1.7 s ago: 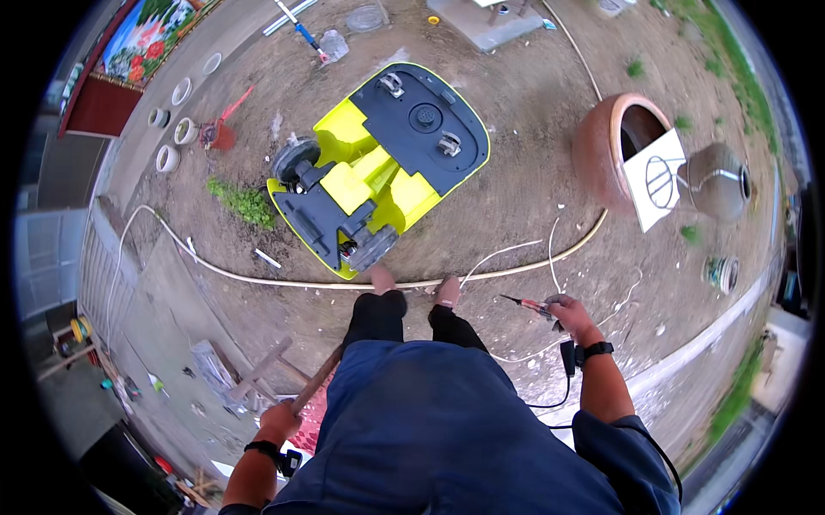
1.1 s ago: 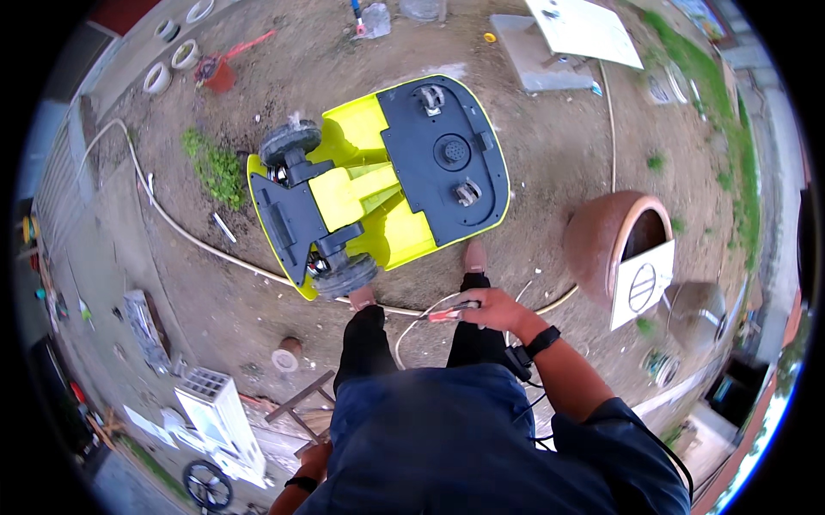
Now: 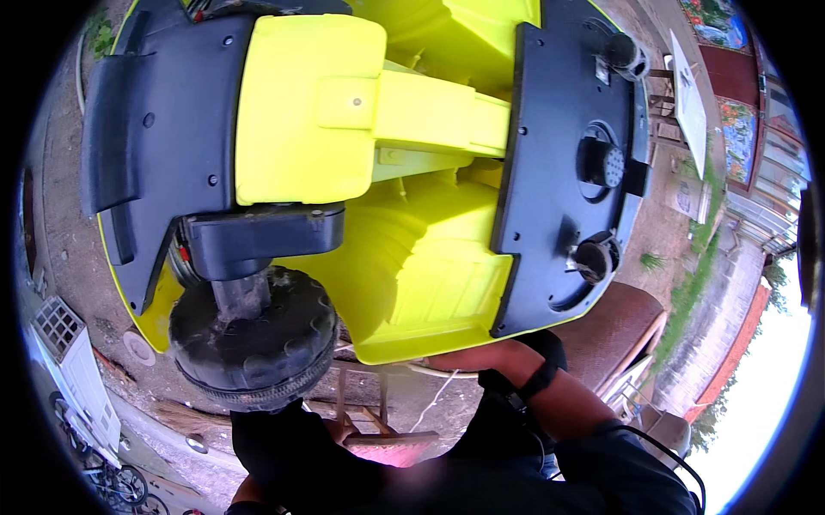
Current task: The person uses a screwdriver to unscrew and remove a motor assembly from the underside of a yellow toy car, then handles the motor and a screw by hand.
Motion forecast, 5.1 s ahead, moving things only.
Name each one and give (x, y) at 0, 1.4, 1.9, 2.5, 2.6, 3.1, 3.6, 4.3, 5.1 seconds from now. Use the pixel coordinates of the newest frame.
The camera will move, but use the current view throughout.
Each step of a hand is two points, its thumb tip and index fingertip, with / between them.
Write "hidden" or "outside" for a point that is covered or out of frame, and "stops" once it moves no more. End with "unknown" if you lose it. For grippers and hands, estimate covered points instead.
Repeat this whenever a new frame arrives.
yellow ride-on toy car: (387, 142) (387, 142) (374, 134) (382, 123) (380, 123) (383, 122) (386, 113) (396, 119) (396, 119)
red and white screwdriver: hidden (340, 462) (124, 358) (134, 286) (134, 282) (130, 282) (126, 280) (120, 274) (138, 298)
small wooden chair: (371, 422) (349, 377) stops
left hand: (291, 429)/(287, 424) (349, 469)/(308, 450) (131, 352)/(114, 323) (147, 283)/(142, 272) (148, 279)/(140, 269) (144, 273)/(137, 264) (134, 268)/(129, 262) (124, 253)/(121, 249) (130, 283)/(128, 277)
right hand: (435, 354)/(405, 352) (350, 472)/(343, 450) (350, 342)/(338, 302) (327, 357)/(310, 285) (322, 360)/(306, 290) (314, 366)/(301, 290) (329, 343)/(316, 293) (543, 322)/(572, 296) (622, 290)/(624, 264)

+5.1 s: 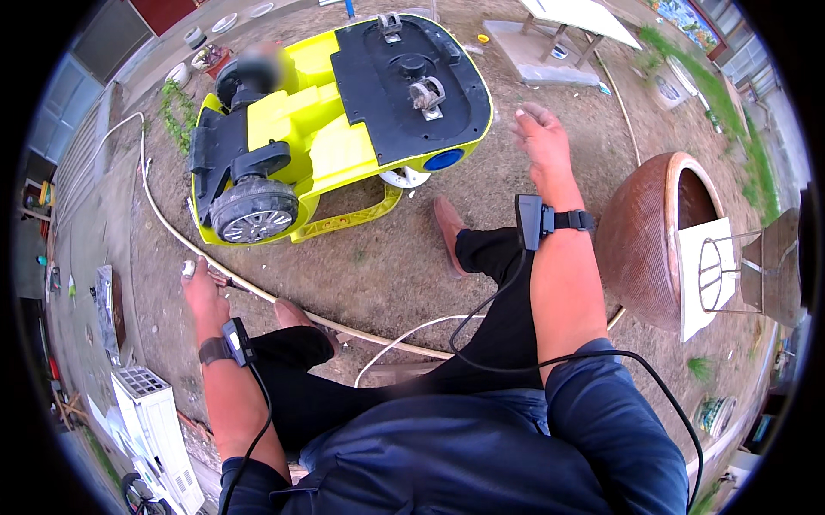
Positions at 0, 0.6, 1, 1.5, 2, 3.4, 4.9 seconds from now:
yellow ride-on toy car: (329, 129) (329, 129) (329, 129) (322, 126) (325, 128) (334, 109) (338, 98)
red and white screwdriver: (206, 274) (209, 272) (206, 274) (203, 274) (192, 262) (304, 71) (335, 66)
left hand: (202, 259)/(202, 261) (200, 255)/(201, 261) (195, 259)/(196, 263) (192, 262)/(190, 266) (182, 254)/(180, 257) (309, 71)/(289, 44) (347, 71)/(342, 34)
right hand: (516, 110)/(521, 105) (509, 121)/(511, 116) (500, 132)/(505, 128) (453, 116)/(470, 99) (425, 109)/(448, 95) (377, 140)/(375, 115) (377, 152)/(376, 126)

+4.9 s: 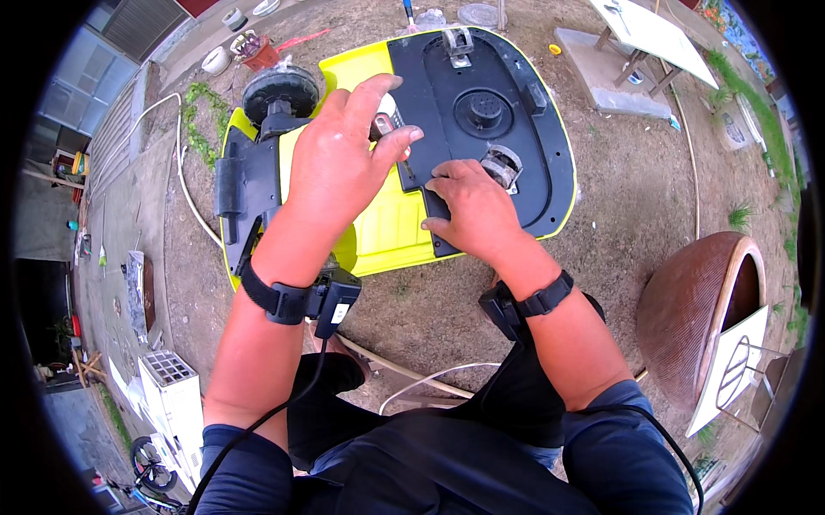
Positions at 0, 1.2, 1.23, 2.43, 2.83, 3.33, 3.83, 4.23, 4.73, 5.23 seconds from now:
red and white screwdriver: (385, 129) (391, 135) (392, 133) (390, 125) (396, 123) (391, 127) (375, 123) stops
left hand: (401, 135)/(394, 80) (408, 158)/(407, 113) (400, 154)/(403, 110) (391, 148)/(399, 96) (392, 137)/(402, 88) (392, 136)/(402, 84) (380, 127)/(378, 80) (374, 126)/(366, 82) (373, 126)/(364, 82) (379, 125)/(361, 71)
right hand: (433, 222)/(434, 187) (383, 167)/(396, 148) (384, 167)/(397, 148) (386, 166)/(396, 147) (391, 166)/(403, 152) (395, 169)/(407, 155) (412, 159)/(412, 150) (428, 144)/(414, 136) (429, 149)/(413, 138) (398, 239)/(391, 235)

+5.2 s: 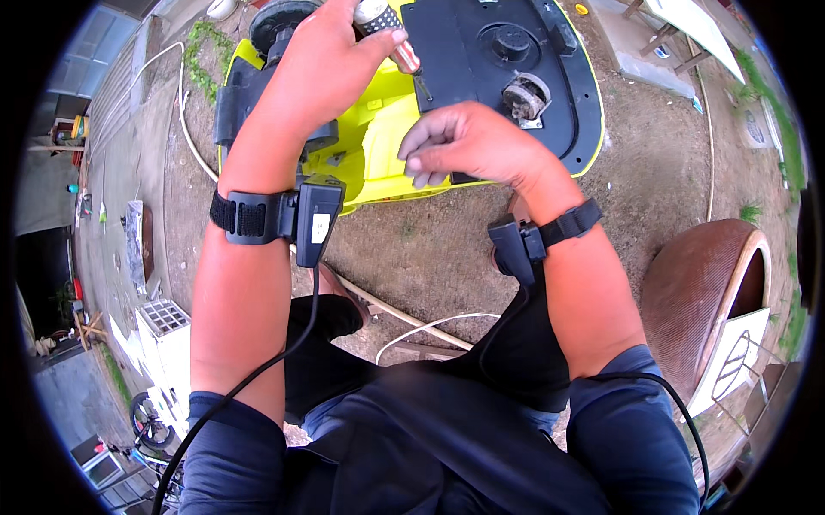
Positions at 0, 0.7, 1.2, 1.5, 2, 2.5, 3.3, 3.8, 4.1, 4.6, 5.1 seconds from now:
red and white screwdriver: (389, 33) (452, 41) (347, 144) (391, 112) (457, 71) (470, 48) (436, 17) (411, 17) (417, 14) (416, 23) (411, 16)
left hand: (397, 36)/outside (481, 96)/(465, 61) (341, 98)/(377, 98) (317, 164)/(335, 167) (196, 280)/(202, 276) (159, 201)/(152, 183) (414, 38)/outside (411, 26)/outside (427, 25)/outside (427, 26)/outside (416, 27)/outside
right hand: (410, 161)/(402, 158) (461, 28)/(450, 14) (363, 137)/(331, 123) (365, 127)/(340, 114) (457, 28)/(451, 19) (434, 41)/(451, 24) (426, 48)/(438, 15) (403, 55)/(421, 26) (407, 58)/(421, 30) (406, 65)/(417, 45) (405, 69)/(418, 51)

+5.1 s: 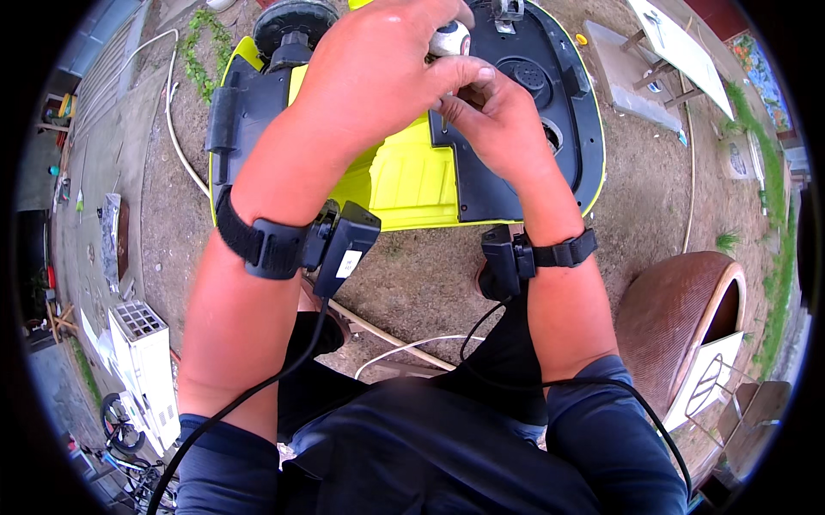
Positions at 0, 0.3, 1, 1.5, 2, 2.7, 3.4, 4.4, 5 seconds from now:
red and white screwdriver: (449, 46) (450, 46) (444, 43) (490, 42) (543, 44) (540, 47) (452, 100) (453, 142) (453, 164)
small metal screw: hidden hidden hidden hidden (440, 129) (400, 108) hidden hidden hidden
left hand: (461, 65)/(467, 22) (467, 64)/(467, 21) (473, 65)/(454, 20) (443, 76)/(429, 40) (432, 132)/(434, 125) (395, 98)/(396, 116) (242, 161)/(239, 145) (454, 165)/(458, 91) (445, 189)/(479, 127)
right hand: (429, 99)/(442, 81) (432, 100)/(443, 82) (428, 105)/(438, 84) (462, 82)/(468, 66) (510, 62)/(509, 56) (506, 69)/(507, 51) (438, 154)/(445, 131) (451, 194)/(448, 166) (456, 217)/(449, 188)

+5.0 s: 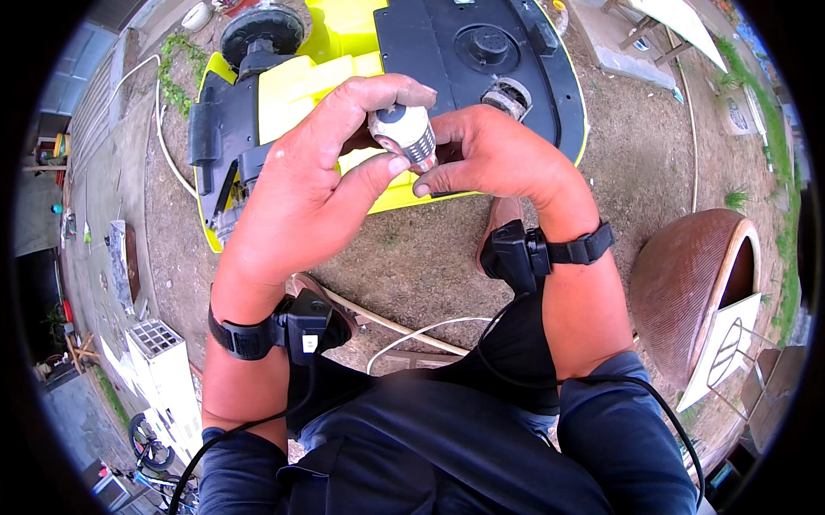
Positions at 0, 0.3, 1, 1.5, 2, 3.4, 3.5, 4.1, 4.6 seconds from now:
red and white screwdriver: (406, 136) (395, 149) (377, 136) (386, 137) (405, 146) (447, 152) (435, 141) (419, 134) (434, 151)
left hand: (392, 161)/(414, 92) (377, 174)/(405, 107) (371, 160)/(381, 95) (386, 158)/(377, 97) (406, 176)/(425, 107) (443, 184)/(459, 111) (437, 169)/(443, 96) (438, 165)/(438, 91) (450, 181)/(464, 106)
right hand: (424, 192)/(415, 163) (434, 186)/(425, 168) (426, 180)/(420, 161) (427, 178)/(422, 161) (432, 183)/(425, 163) (436, 193)/(429, 172) (433, 194)/(428, 174) (433, 186)/(424, 169) (431, 186)/(420, 166)

